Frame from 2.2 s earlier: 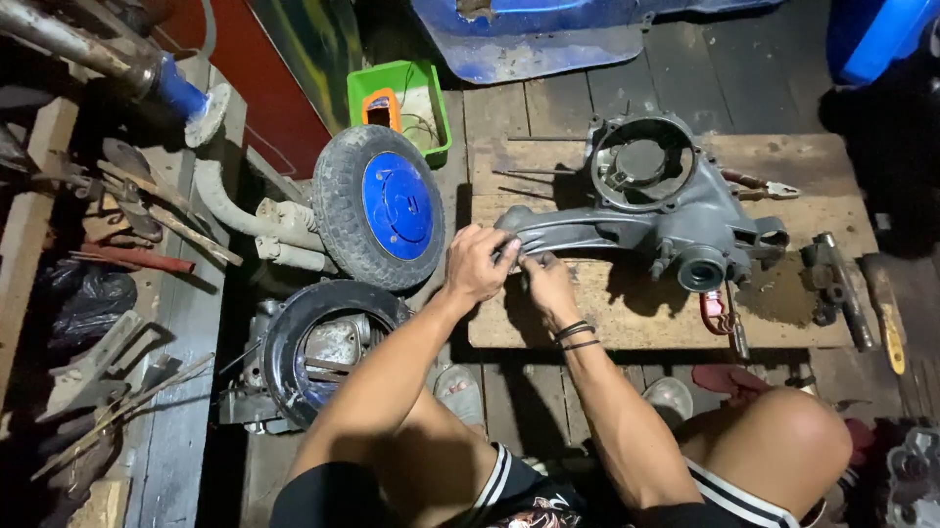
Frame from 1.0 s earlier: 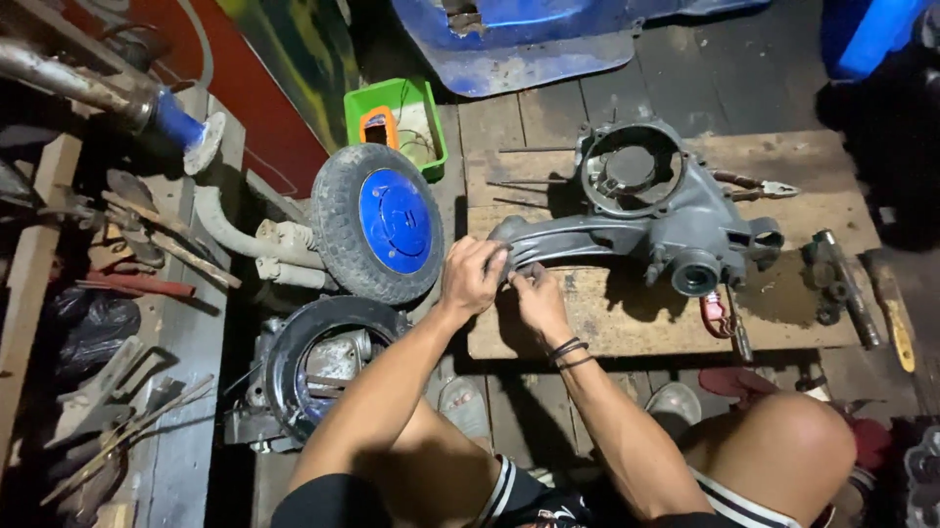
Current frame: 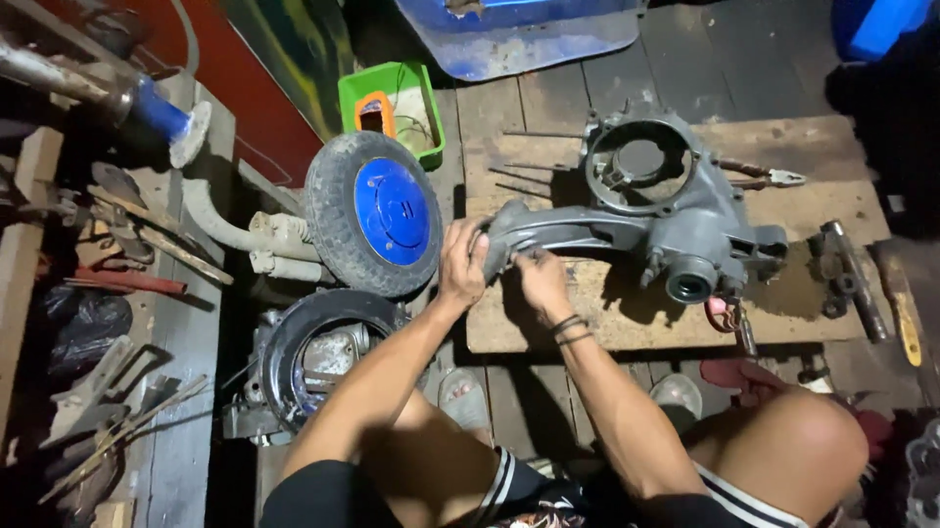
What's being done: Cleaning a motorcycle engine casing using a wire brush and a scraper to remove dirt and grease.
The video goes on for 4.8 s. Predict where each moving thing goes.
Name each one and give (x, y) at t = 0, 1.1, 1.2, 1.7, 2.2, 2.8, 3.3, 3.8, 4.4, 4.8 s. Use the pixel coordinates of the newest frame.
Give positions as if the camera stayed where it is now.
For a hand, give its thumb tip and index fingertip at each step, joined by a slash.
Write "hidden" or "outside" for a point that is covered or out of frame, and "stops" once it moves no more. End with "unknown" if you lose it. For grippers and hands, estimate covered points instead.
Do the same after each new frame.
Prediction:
grey metal engine casing: (649, 214) (639, 219) (644, 219) (638, 224) (634, 239) (636, 242) (633, 249) (633, 255) (665, 255) (658, 253)
small thin metal scraper: (517, 257) hidden hidden (745, 88) (734, 138) (719, 147) (717, 159) (727, 163) (800, 246) (769, 243)
left hand: (481, 235)/(490, 219) (483, 228)/(473, 209) (481, 225)/(472, 209) (499, 229)/(457, 238) (502, 255)/(466, 257) (520, 268)/(471, 266) (515, 265)/(475, 236) (515, 277)/(487, 255) (558, 249)/(551, 243) (565, 253)/(560, 245)
right hand: (514, 256)/(516, 262) (656, 194)/(666, 197) (742, 144)/(752, 142) (726, 95)/(736, 95) (720, 135)/(704, 141) (708, 155)/(701, 172) (707, 165)/(705, 183) (712, 174)/(718, 186) (805, 253)/(818, 262) (779, 250)/(781, 250)

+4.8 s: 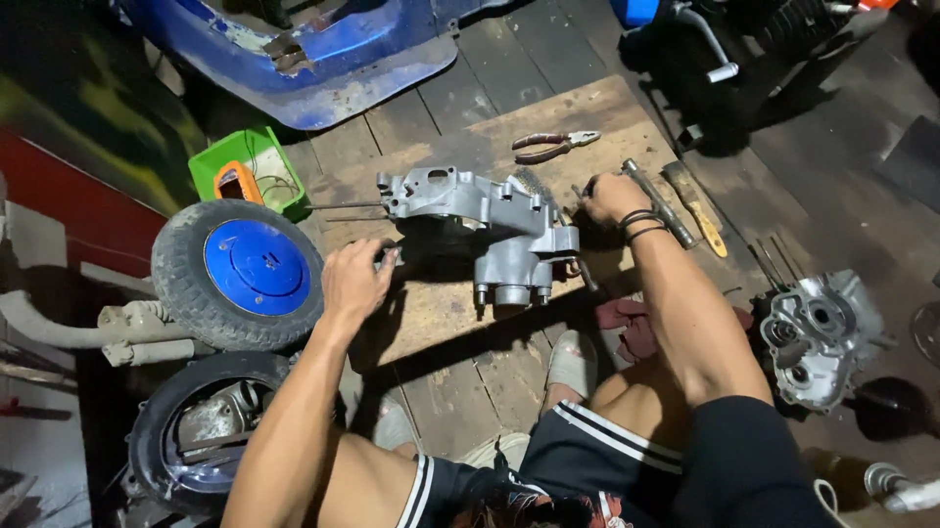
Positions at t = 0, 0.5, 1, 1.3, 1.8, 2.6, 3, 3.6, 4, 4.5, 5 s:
grey metal engine casing: (473, 230) (472, 227) (475, 227) (467, 228) (465, 230) (442, 219) (411, 242) (430, 270) (418, 267) (381, 268) (369, 275)
wire brush with red handle: (535, 191) (535, 191) (535, 191) (535, 191) (535, 191) (535, 191) (535, 191) (533, 216) (522, 217) (534, 134) (470, 131)
left hand: (393, 255)/(388, 249) (390, 250)/(387, 245) (388, 225)/(374, 233) (369, 210)/(395, 227) (386, 204)/(419, 211) (322, 201)/(340, 195) (308, 185)/(318, 175) (358, 174)/(375, 173) (379, 193)/(396, 196) (335, 230)/(359, 219) (310, 225)/(336, 213)
right hand: (586, 199)/(592, 199) (591, 173)/(599, 157) (552, 206)/(574, 214) (540, 163)/(550, 164) (488, 131)/(501, 151) (559, 109)/(563, 126) (553, 177)/(565, 172) (557, 226)/(572, 228) (552, 221)/(566, 230) (584, 161)/(600, 164) (568, 128)/(574, 124)

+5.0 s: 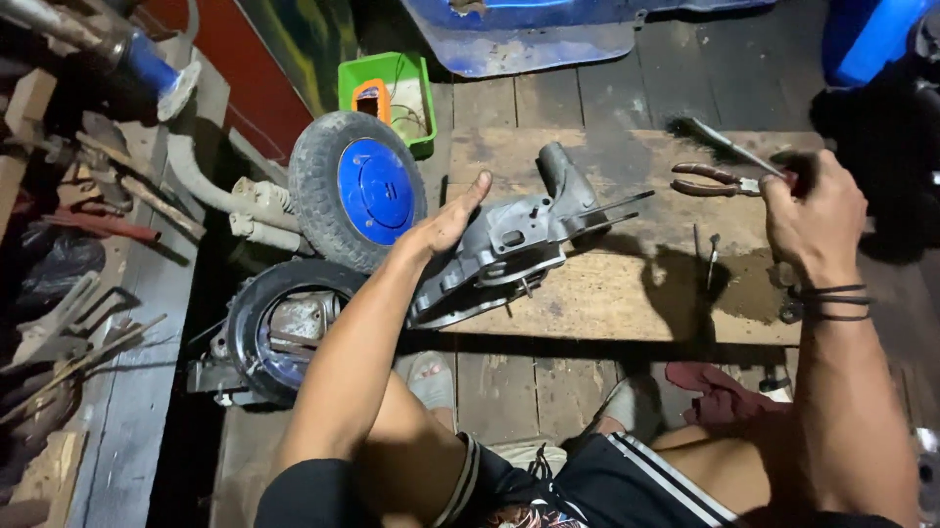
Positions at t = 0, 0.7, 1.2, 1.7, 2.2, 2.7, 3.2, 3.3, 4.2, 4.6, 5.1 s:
grey metal engine casing: (502, 246) (476, 253) (474, 258) (472, 256) (478, 254) (492, 248) stops
wire brush with red handle: (746, 155) (540, 248) (463, 256) (469, 257) (523, 236) (515, 263) (520, 276) (525, 276) (537, 254) (528, 248) (576, 229)
left hand: (479, 178)/(488, 172) (421, 238)/(405, 217) (427, 291)/(413, 227) (411, 271)/(395, 229) (448, 289)/(423, 211) (489, 294)/(452, 213) (502, 279)/(447, 190) (501, 276)/(451, 189) (490, 271)/(450, 197) stops
right hand: (778, 177)/(786, 175) (638, 169)/(665, 204) (568, 183)/(578, 192) (569, 190)/(579, 199) (607, 179)/(612, 176) (592, 178)/(599, 188) (587, 184)/(594, 190) (594, 182)/(601, 186) (610, 178)/(610, 178) (602, 179)/(606, 177) (639, 165)/(651, 175)

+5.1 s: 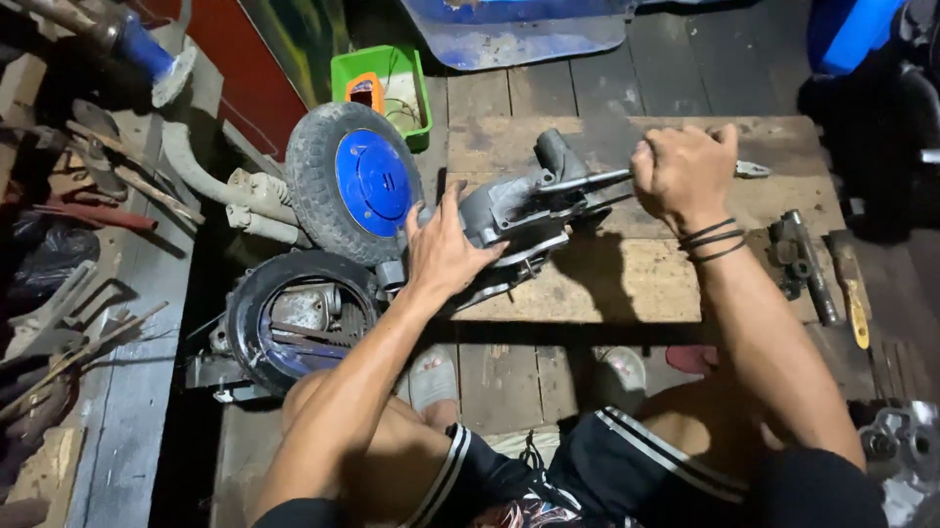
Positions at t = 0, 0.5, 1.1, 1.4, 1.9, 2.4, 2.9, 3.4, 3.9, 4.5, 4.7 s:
wire brush with red handle: (605, 179) (582, 188) (589, 182) (559, 198) (596, 183) (668, 154) (701, 110) (597, 159) (530, 182) (532, 184) (597, 133)
right hand: (642, 144)/(653, 155) (625, 149)/(630, 152) (633, 141)/(635, 143) (606, 163)/(611, 167) (634, 148)/(642, 157) (719, 134)/(718, 153) (727, 147)/(730, 132) (624, 115)/(654, 140) (558, 110)/(581, 134) (551, 120)/(576, 134) (627, 83)/(636, 75)

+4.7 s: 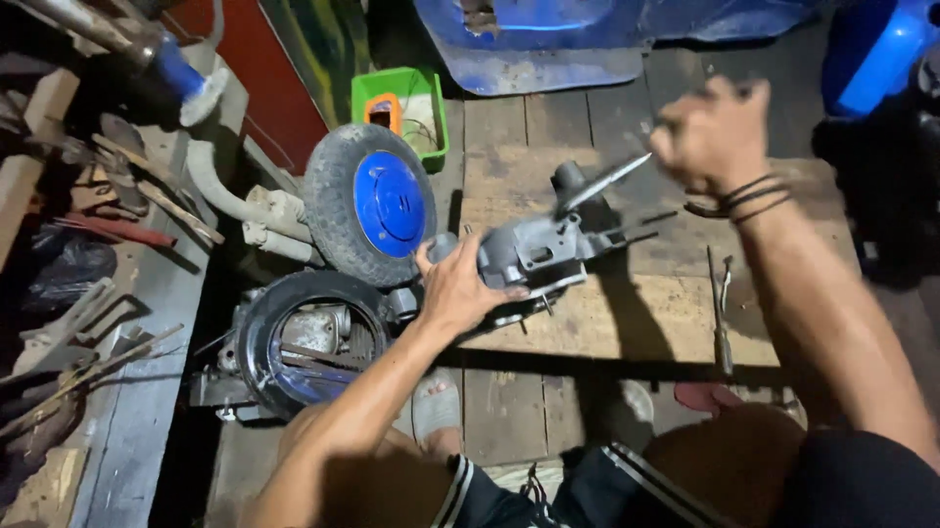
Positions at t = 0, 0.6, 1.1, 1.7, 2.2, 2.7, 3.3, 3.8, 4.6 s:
grey metal engine casing: (514, 261) (521, 260) (521, 253) (536, 257) (530, 247) (503, 204) (505, 219) (500, 224) (498, 222)
wire brush with red handle: (620, 173) (659, 142) (714, 146) (738, 186) (741, 177) (722, 175) (658, 255) (627, 212) (609, 175)
left hand: (531, 294)/(488, 227) (536, 291)/(492, 229) (536, 293)/(493, 228) (553, 279)/(519, 201) (542, 261)/(519, 203) (536, 223)/(511, 168) (553, 240)/(531, 182) (553, 246)/(544, 189) (548, 239)/(535, 183)
right hand: (654, 127)/(661, 119) (713, 93)/(730, 110) (743, 121)/(763, 169) (744, 248)/(747, 211) (736, 243)/(745, 202) (732, 244)/(740, 201) (674, 324)/(673, 305) (636, 279)/(634, 240) (607, 234)/(612, 196)

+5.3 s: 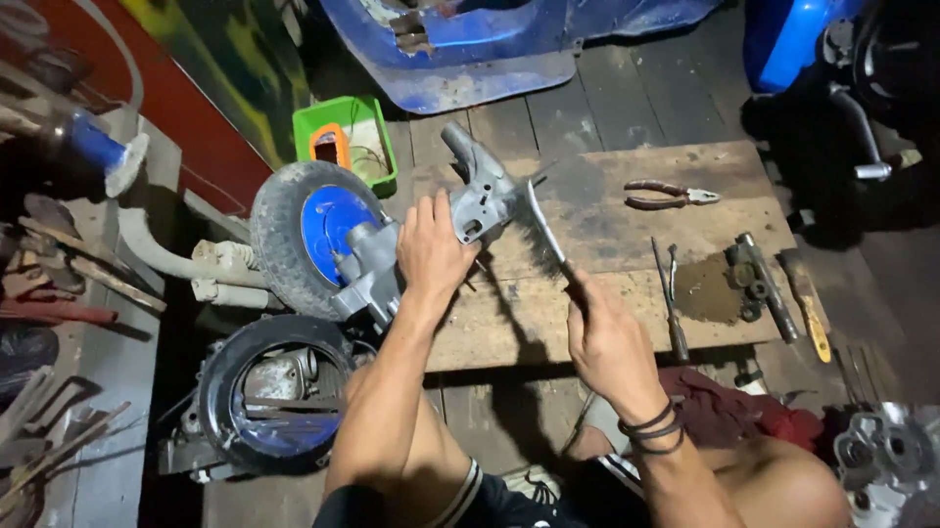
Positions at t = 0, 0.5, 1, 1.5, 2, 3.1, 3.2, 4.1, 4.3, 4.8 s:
wire brush with red handle: (552, 243) (544, 228) (533, 193) (534, 211) (549, 245) (543, 216) (557, 249) (542, 203) (549, 238) (544, 215)
left hand: (474, 242)/(442, 192) (490, 249)/(465, 204) (496, 252)/(473, 209) (479, 243)/(457, 198) (485, 249)/(464, 199) (488, 253)/(470, 207) (491, 256)/(474, 208) (495, 261)/(473, 210) (487, 251)/(462, 199) (486, 248)/(463, 202)
right hand: (571, 311)/(572, 273) (552, 288)/(549, 258) (533, 250)/(536, 208) (550, 272)/(547, 229) (564, 313)/(558, 281) (551, 276)/(551, 238) (567, 313)/(564, 281) (548, 253)/(548, 234) (558, 297)/(558, 277) (554, 266)/(555, 252)

